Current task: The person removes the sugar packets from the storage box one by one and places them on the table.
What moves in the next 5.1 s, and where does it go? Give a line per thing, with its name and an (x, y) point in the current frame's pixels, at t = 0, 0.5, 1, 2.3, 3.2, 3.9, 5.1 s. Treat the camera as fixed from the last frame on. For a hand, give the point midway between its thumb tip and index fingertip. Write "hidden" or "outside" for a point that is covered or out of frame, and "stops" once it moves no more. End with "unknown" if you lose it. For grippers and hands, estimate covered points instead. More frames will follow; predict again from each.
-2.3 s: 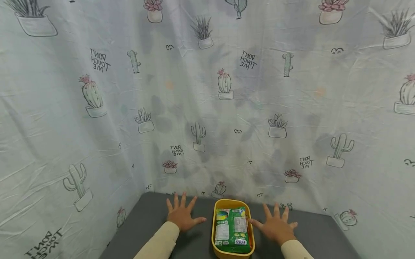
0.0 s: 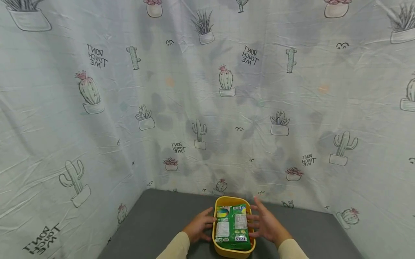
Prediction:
green candy packet: (232, 226) (231, 225) (231, 224) (240, 215) (255, 209) (266, 210) (280, 219)
right hand: (251, 204) (240, 213) (238, 218) (247, 210) (262, 204) (274, 204) (289, 214)

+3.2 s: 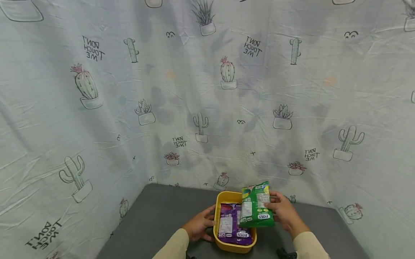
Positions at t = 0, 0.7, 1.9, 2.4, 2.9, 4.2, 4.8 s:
green candy packet: (256, 205) (267, 205) (281, 214) (284, 221) (286, 225) (287, 230) (287, 230)
right hand: (264, 200) (276, 199) (291, 210) (293, 216) (297, 223) (311, 231) (301, 215)

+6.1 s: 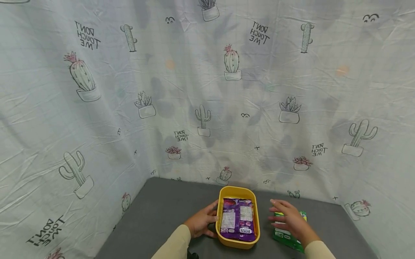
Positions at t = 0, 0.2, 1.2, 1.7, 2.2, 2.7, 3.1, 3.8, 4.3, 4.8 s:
right hand: (271, 202) (265, 202) (252, 199) (248, 199) (243, 200) (241, 201) (242, 204) (242, 207) stops

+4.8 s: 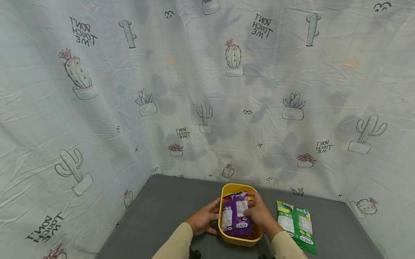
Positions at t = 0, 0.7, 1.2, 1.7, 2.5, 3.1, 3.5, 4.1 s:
purple candy packet: (237, 213) (237, 212) (238, 212) (242, 211) (245, 209) (248, 205) (250, 204) (252, 204)
right hand: (244, 205) (245, 204) (247, 202) (251, 200) (255, 198) (259, 194) (261, 194) (265, 194)

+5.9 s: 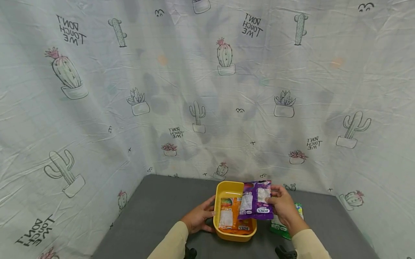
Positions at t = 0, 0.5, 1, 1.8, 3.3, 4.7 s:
purple candy packet: (256, 201) (261, 200) (272, 203) (280, 204) (284, 212) (287, 215)
right hand: (267, 194) (273, 194) (284, 196) (292, 199) (297, 207) (306, 207)

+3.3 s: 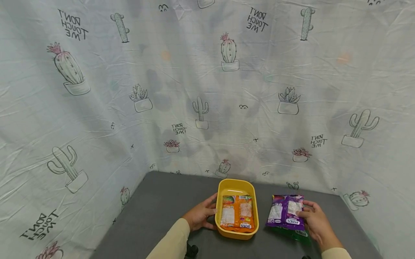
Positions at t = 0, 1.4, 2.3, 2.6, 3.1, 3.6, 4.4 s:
right hand: (300, 208) (309, 209) (296, 199) (291, 197) (280, 195) (268, 194) (256, 195)

